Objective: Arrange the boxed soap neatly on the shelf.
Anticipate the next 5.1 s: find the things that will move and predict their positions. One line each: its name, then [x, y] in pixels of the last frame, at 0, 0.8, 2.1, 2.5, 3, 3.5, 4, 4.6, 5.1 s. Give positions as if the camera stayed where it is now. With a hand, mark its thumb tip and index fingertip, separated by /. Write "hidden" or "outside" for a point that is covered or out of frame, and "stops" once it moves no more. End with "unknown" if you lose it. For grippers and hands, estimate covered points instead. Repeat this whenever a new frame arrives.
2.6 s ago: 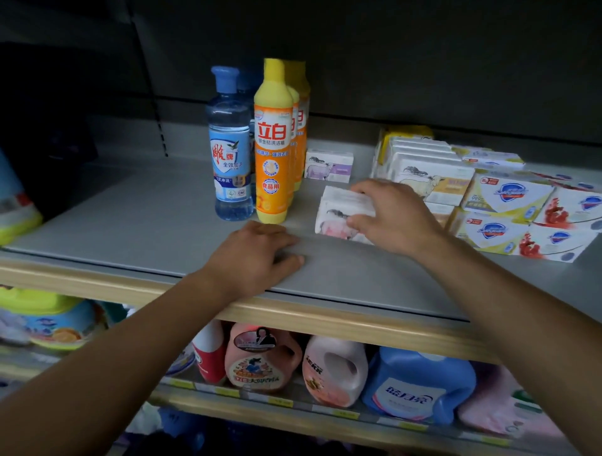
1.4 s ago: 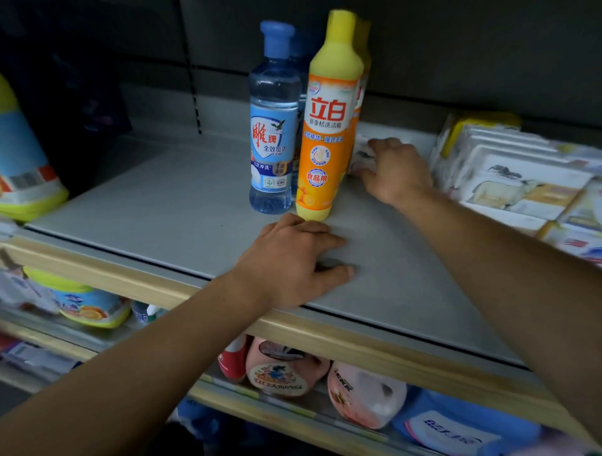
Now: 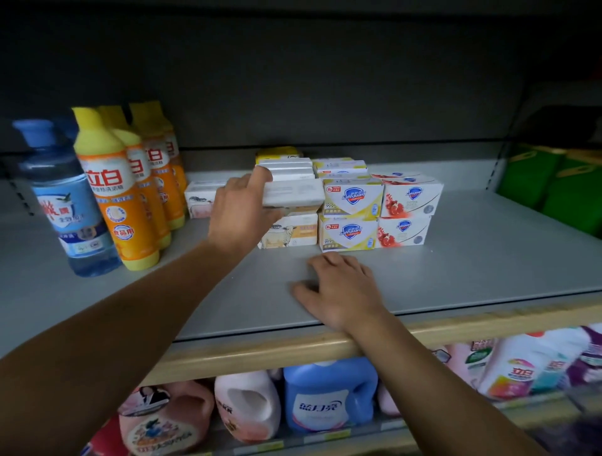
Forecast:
white and tan soap box: [280, 195] [262, 234] [214, 215] [241, 220] [227, 235] [205, 220] [212, 210] [214, 208] [198, 204]
left hand: [281, 207]/[267, 176] [232, 222]/[243, 241] [191, 205]/[216, 205] [233, 223]/[235, 212] [232, 250]/[225, 204] [203, 227]/[201, 192] [207, 214]/[213, 188] [219, 210]/[216, 184] [237, 218]/[240, 215]
right hand: [295, 284]/[309, 270] [274, 223]/[278, 234] [230, 241]/[229, 205] [257, 238]/[265, 220] [244, 253]/[248, 216] [259, 238]/[263, 208] [262, 240]/[264, 216] [267, 243]/[266, 217] [275, 245]/[278, 213]

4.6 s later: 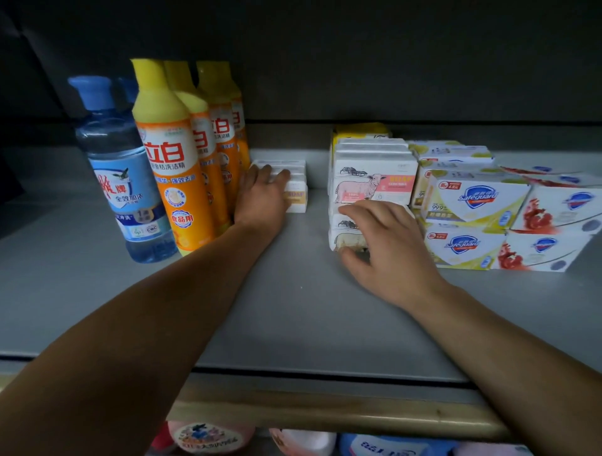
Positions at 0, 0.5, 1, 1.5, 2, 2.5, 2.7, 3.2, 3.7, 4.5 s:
white and tan soap box: [365, 231] [365, 231] [339, 240] [326, 222] [311, 226] [278, 253] [279, 252] [301, 231] [311, 254] [281, 207]
left hand: [284, 196]/[283, 165] [310, 211]/[313, 206] [320, 221]/[314, 227] [288, 178]/[310, 224] [280, 175]/[309, 214] [297, 195]/[327, 223] [298, 193]/[330, 219] [299, 213]/[296, 203] [315, 252]/[311, 219] [284, 204]/[283, 178]
right hand: [348, 248]/[347, 212] [357, 250]/[361, 209] [348, 262]/[339, 208] [374, 208]/[357, 231] [342, 234]/[353, 193] [293, 277]/[272, 240] [296, 274]/[278, 235] [335, 272]/[333, 205] [341, 258]/[335, 226] [324, 278]/[329, 249]

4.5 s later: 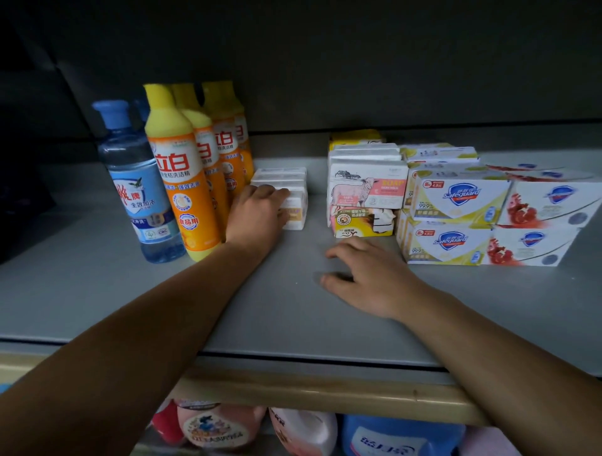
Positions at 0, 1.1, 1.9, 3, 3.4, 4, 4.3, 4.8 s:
white and tan soap box: [277, 209] [266, 199] stops
white and pink soap box: [368, 185] [367, 184] [309, 219] [308, 220] [284, 260] [312, 231] [310, 249] [287, 240]
left hand: [284, 208]/[282, 184] [353, 200]/[344, 160] [283, 214]/[284, 200] [279, 193]/[306, 219] [297, 209]/[320, 238] [294, 217]/[295, 212] [299, 239]/[296, 220] [289, 235]/[287, 203]
right hand: [318, 274]/[325, 248] [316, 275]/[322, 250] [330, 250]/[353, 190] [325, 251]/[341, 184] [290, 292]/[277, 225] [330, 268]/[333, 206] [334, 264]/[326, 219] [325, 264]/[333, 219]

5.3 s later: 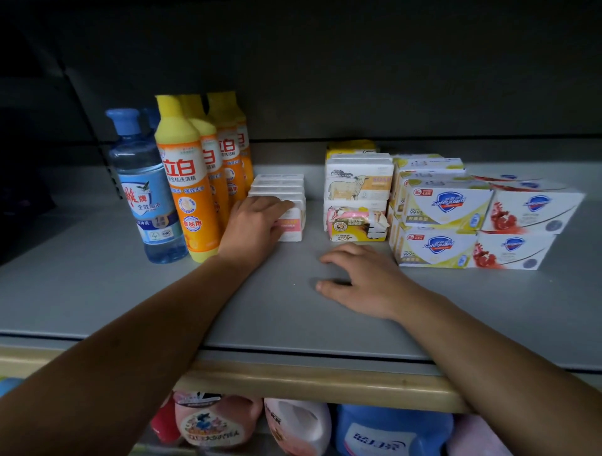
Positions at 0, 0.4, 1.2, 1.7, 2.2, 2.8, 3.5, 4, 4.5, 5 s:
yellow wrapped soap bar: [357, 225] [357, 225] [350, 214] [320, 225] [330, 227] [359, 241] outside outside stops
left hand: [280, 225]/[288, 200] [283, 229]/[289, 202] [336, 220]/[337, 199] [297, 205]/[304, 221] [294, 202]/[307, 251] [337, 227]/[350, 233] [495, 318]/[474, 288] [466, 288]/[463, 269] [335, 206]/[325, 184] [345, 187]/[328, 156]
right hand: [314, 281]/[318, 255] [313, 282]/[317, 255] [352, 224]/[356, 225] [329, 252]/[327, 204] [351, 218]/[345, 235] [360, 272]/[366, 224] outside [599, 270]/outside [376, 292]/[385, 268] [377, 291]/[381, 268]

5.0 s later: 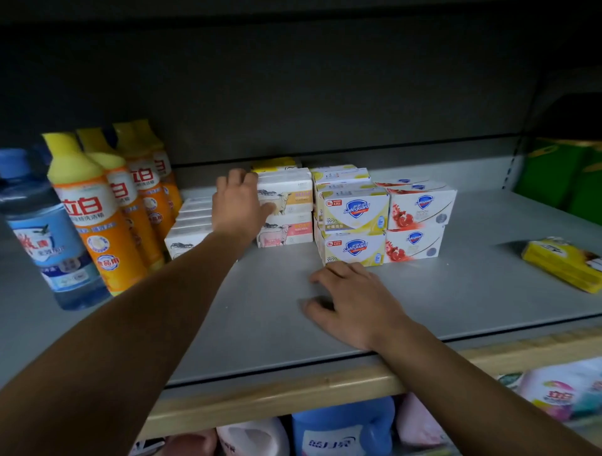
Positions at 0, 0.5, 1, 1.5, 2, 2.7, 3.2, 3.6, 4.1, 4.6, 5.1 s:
white and tan soap box: [281, 196] [253, 230] [227, 255] [236, 250] [230, 263] [205, 261] [186, 270] [204, 265] [222, 284] [187, 270] [194, 264]
left hand: [271, 203]/[251, 175] [237, 236]/[221, 202] [209, 248]/[209, 232] [206, 248]/[216, 241] [200, 238]/[215, 259] [193, 237]/[213, 231] [181, 231]/[218, 230] [198, 240]/[210, 234] [227, 264]/[220, 244] [203, 270]/[197, 238] [209, 255]/[207, 225]
right hand: [303, 300]/[309, 276] [291, 295]/[298, 241] [254, 274]/[253, 220] [261, 252]/[265, 240] [267, 237]/[264, 262] [225, 290]/[222, 224] [224, 303]/[195, 262] [242, 271]/[253, 233] [255, 283]/[260, 253] [245, 294]/[253, 264] [241, 306]/[248, 280]

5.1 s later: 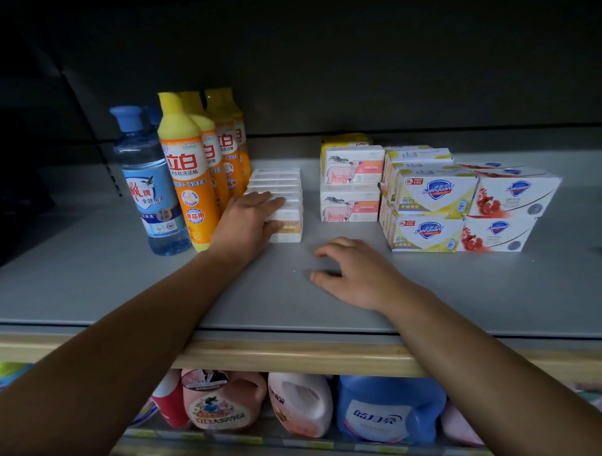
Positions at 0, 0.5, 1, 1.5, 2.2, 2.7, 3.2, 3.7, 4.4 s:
white and tan soap box: [272, 226] [241, 215] stops
white and pink soap box: [350, 206] [352, 203] [353, 191] [308, 225] [317, 226] [297, 224] [307, 213] [296, 216] [323, 246]
left hand: [279, 221]/[279, 194] [334, 200]/[330, 177] [342, 194]/[336, 169] [289, 208]/[296, 199] [290, 204]/[300, 226] [285, 208]/[294, 205] [280, 200]/[290, 188] [280, 202]/[289, 188] [276, 257]/[273, 240]
right hand: [308, 272]/[314, 250] [308, 271]/[312, 251] [324, 252]/[328, 232] [316, 253]/[327, 200] [358, 200]/[342, 216] [315, 254]/[308, 205] [326, 238]/[329, 202] [324, 237]/[320, 202] [329, 246]/[331, 219]

